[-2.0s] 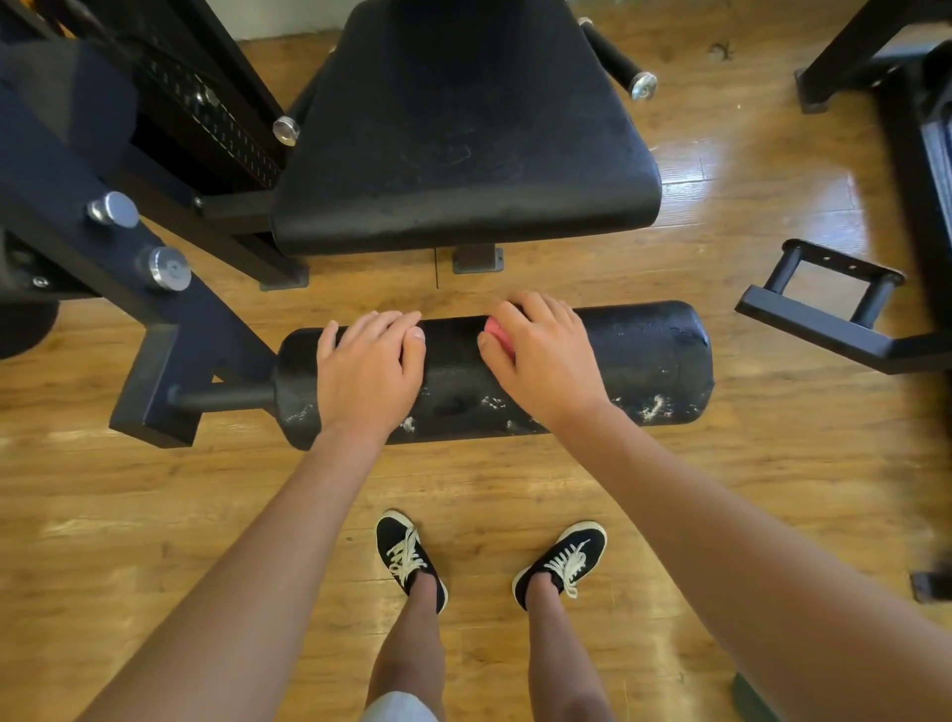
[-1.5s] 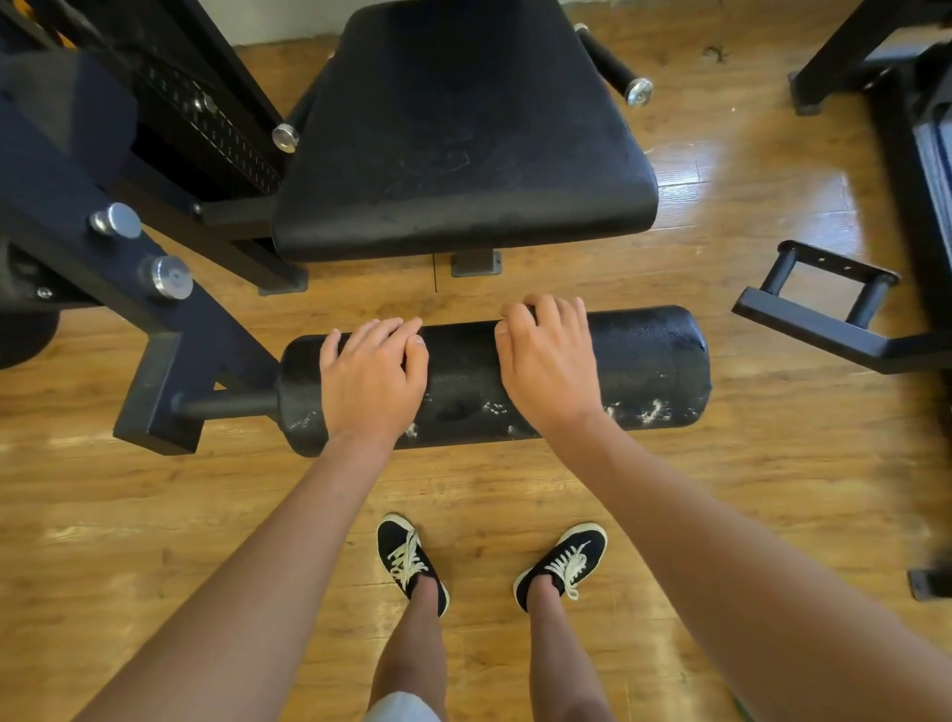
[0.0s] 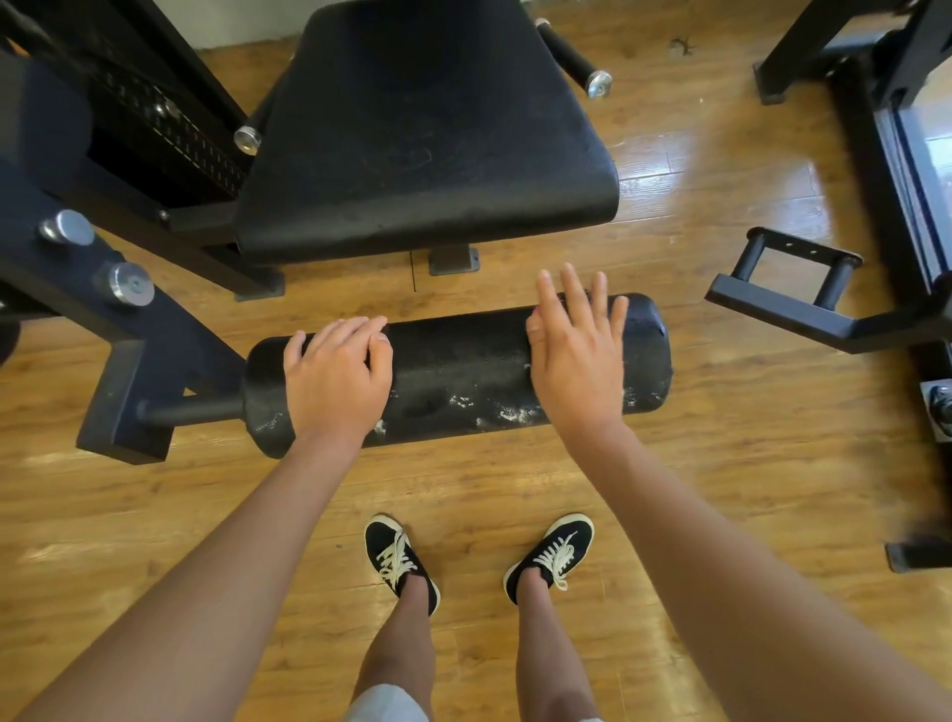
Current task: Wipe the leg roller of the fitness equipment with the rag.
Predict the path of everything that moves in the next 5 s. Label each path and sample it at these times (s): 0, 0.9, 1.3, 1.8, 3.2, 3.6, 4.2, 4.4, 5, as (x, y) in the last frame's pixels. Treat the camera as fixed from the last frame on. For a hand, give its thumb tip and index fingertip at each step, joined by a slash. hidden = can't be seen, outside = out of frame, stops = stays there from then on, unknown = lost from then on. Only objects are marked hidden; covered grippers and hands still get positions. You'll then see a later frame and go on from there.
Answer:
pink and black rag: hidden (603, 316) (612, 338) (612, 329) hidden hidden hidden hidden hidden
right hand: (544, 312)/(553, 274) (609, 318)/(618, 278) (607, 339)/(614, 291) (599, 327)/(618, 282) (541, 328)/(555, 296) (560, 324)/(579, 292) (507, 332)/(524, 293) (547, 326)/(564, 284) (541, 326)/(562, 285)

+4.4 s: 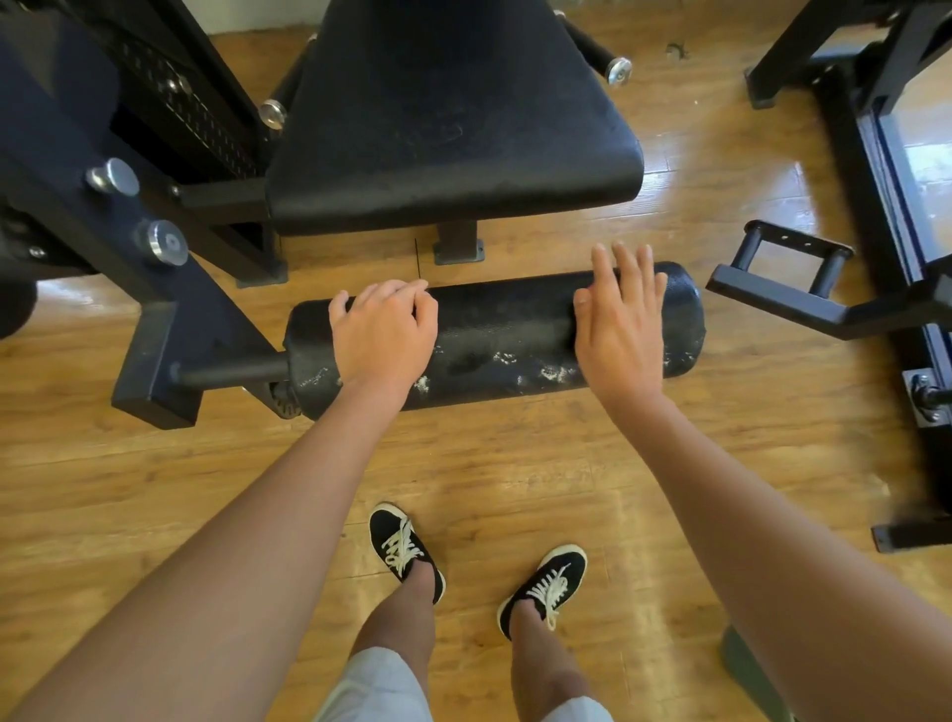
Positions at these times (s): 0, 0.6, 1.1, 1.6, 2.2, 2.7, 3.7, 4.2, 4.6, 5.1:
pink and black rag: hidden hidden hidden hidden hidden (450, 330) (442, 311) (395, 313) (331, 328) (344, 365)
left hand: (417, 290)/(423, 290) (414, 292)/(424, 290) (408, 299)/(407, 284) (353, 327)/(356, 299) (361, 330)/(362, 288) (441, 328)/(429, 283) (436, 321)/(440, 306) (387, 320)/(390, 305) (329, 340)/(325, 317) (347, 378)/(323, 342)
right hand: (590, 286)/(604, 248) (584, 287)/(602, 249) (544, 293)/(563, 256) (518, 299)/(536, 258) (446, 309)/(469, 269) (511, 300)/(511, 255) (528, 302)/(525, 278) stops

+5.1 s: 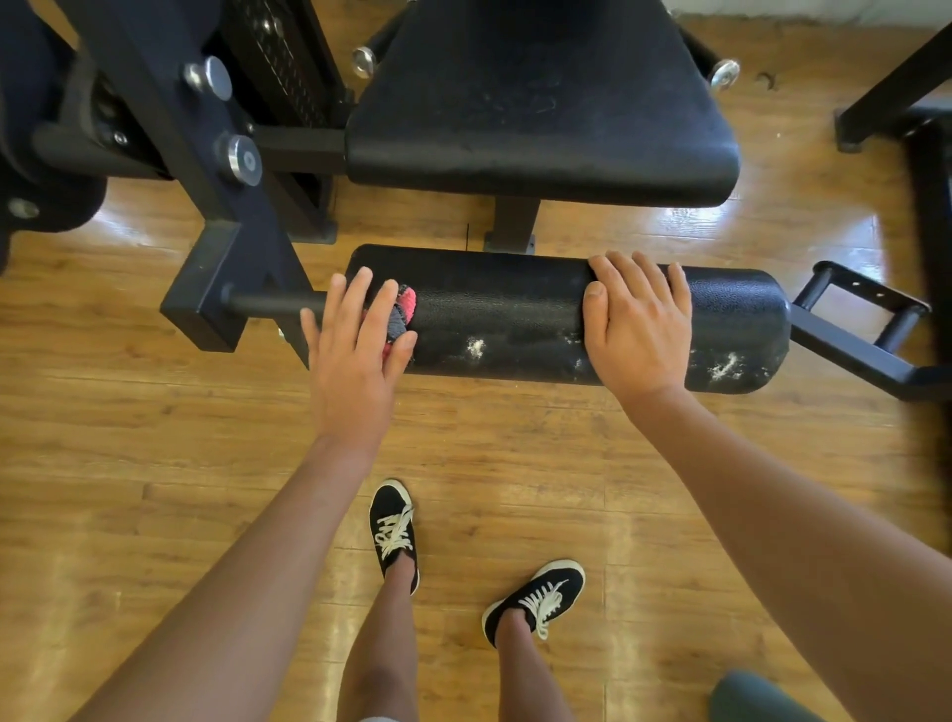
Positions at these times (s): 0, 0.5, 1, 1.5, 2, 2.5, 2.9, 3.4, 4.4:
pink and black rag: (399, 313) (398, 315) (394, 304) (401, 299) (431, 302) (453, 301) (480, 296) (502, 299) (532, 291)
left hand: (401, 326)/(382, 285) (395, 319)/(385, 282) (390, 303)/(384, 265) (399, 302)/(397, 269) (426, 308)/(423, 271) (445, 307)/(432, 254) (471, 305)/(460, 244) (494, 309)/(484, 247) (527, 297)/(519, 241)
right hand: (603, 280)/(602, 256) (631, 313)/(635, 275) (629, 308)/(625, 270) (629, 313)/(626, 270) (616, 313)/(632, 260) stops

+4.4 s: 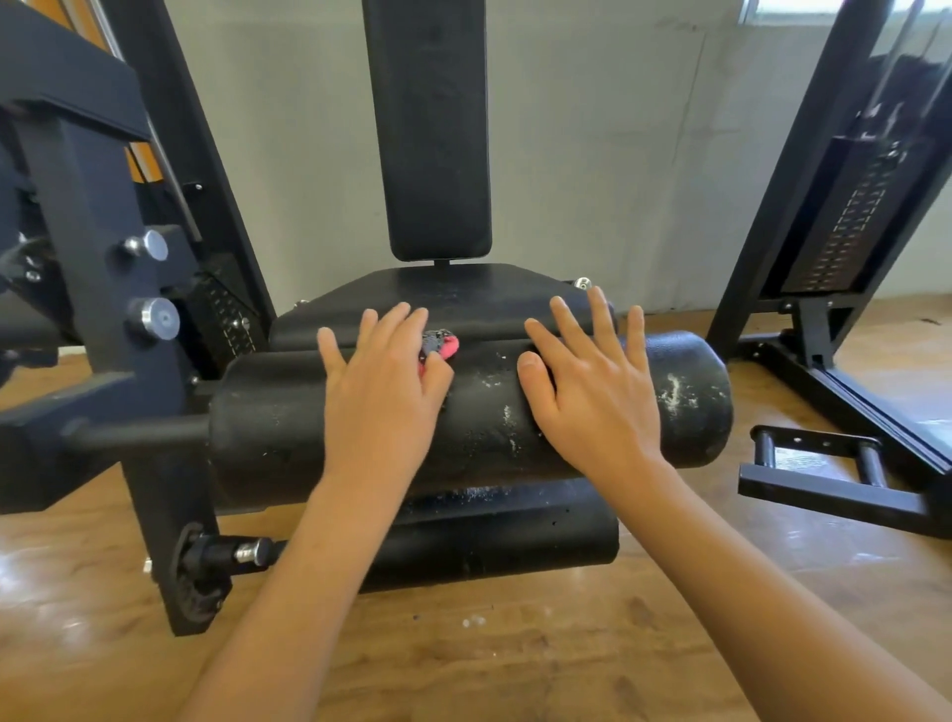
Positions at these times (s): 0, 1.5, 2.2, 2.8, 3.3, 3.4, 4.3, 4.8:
pink and black rag: (439, 347) (497, 356) (506, 366) (476, 383) (502, 402) (514, 398) hidden hidden
left hand: (431, 343)/(416, 300) (475, 333)/(463, 283) (521, 353)/(469, 275) (397, 357)/(395, 352) (392, 361)/(391, 351) (394, 360)/(393, 351) (393, 356)/(373, 313) (400, 356)/(368, 309)
right hand: (532, 350)/(536, 321) (531, 348)/(538, 316) (548, 338)/(527, 302) (501, 356)/(460, 327) (501, 345)/(487, 309) (510, 341)/(497, 299) (585, 333)/(567, 285) (611, 334)/(593, 287)

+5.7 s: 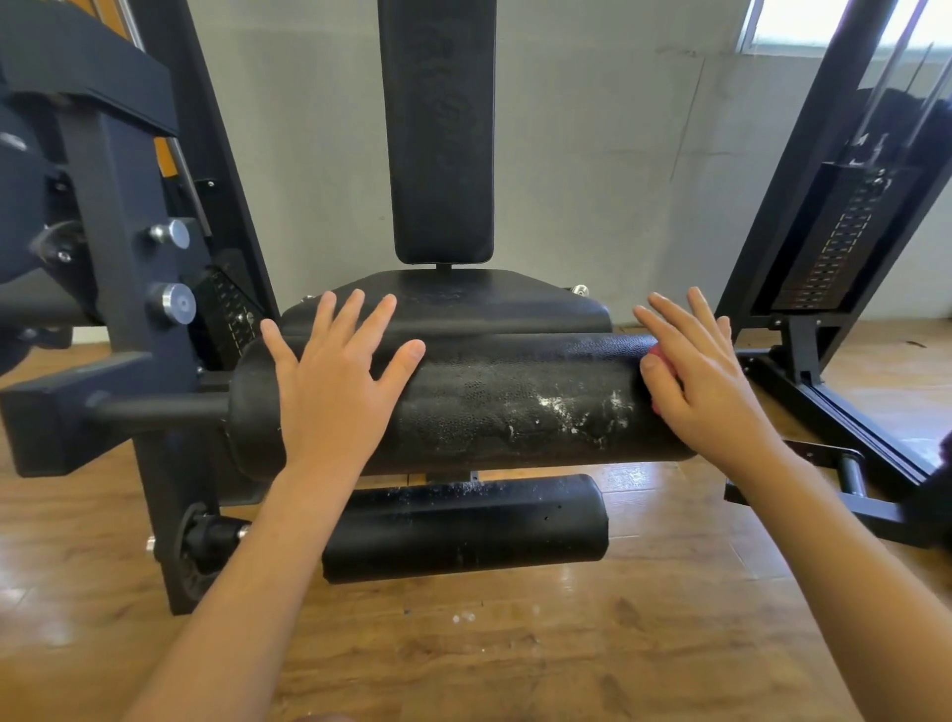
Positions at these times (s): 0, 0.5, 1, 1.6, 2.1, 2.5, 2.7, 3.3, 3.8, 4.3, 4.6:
pink and black rag: (657, 356) hidden hidden (583, 371) hidden hidden hidden hidden (422, 393) (324, 370) (355, 368)
left hand: (414, 335)/(383, 296) (417, 338)/(388, 295) (334, 352)/(312, 314) (340, 349)/(323, 316) (341, 348)/(327, 314) (337, 348)/(314, 308) (338, 347)/(325, 308) (371, 379)/(382, 334) (386, 370)/(418, 344) (316, 365)/(319, 345) (348, 373)/(346, 351)
right hand: (653, 354)/(638, 311) (618, 363)/(610, 317) (642, 360)/(645, 311) (569, 361)/(583, 309) (558, 354)/(577, 311) (491, 371)/(506, 320) (456, 367)/(479, 317) (369, 350)/(388, 287) (487, 366)/(491, 341) stops

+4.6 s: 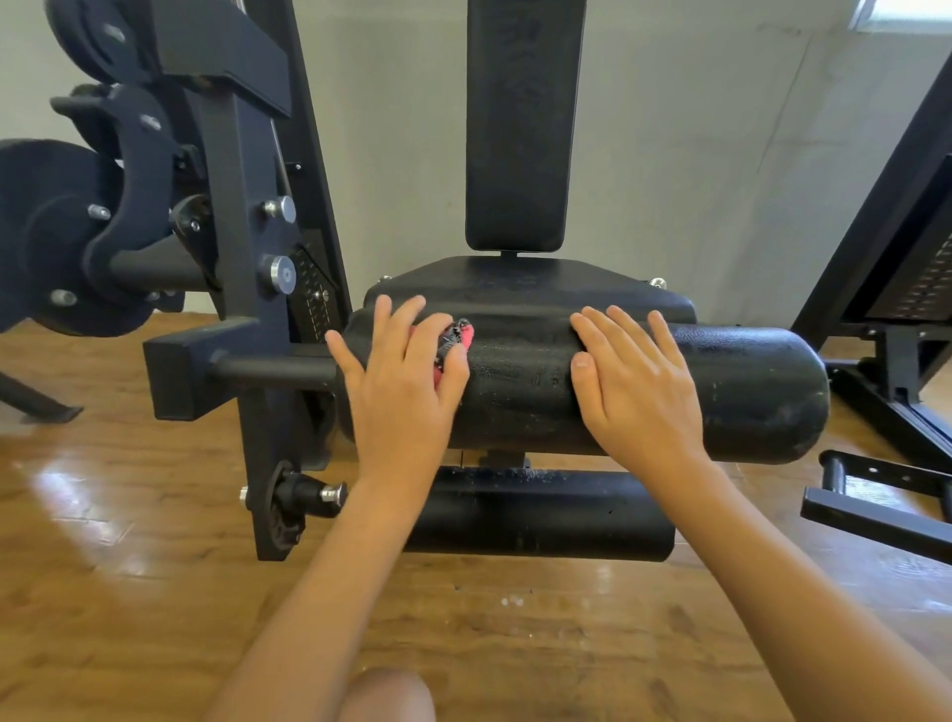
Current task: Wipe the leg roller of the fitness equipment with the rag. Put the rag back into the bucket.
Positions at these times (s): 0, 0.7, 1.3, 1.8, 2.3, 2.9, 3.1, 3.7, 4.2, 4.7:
pink and black rag: (452, 342) (422, 371) (500, 361) (522, 316) outside hidden hidden hidden hidden hidden
left hand: (447, 346)/(444, 325) (426, 377)/(410, 354) (507, 361)/(488, 339) (537, 318)/(506, 264) outside unknown
right hand: (580, 347)/(581, 321) (584, 349)/(581, 318) (583, 348)/(580, 320) (588, 323)/(576, 294) outside unknown

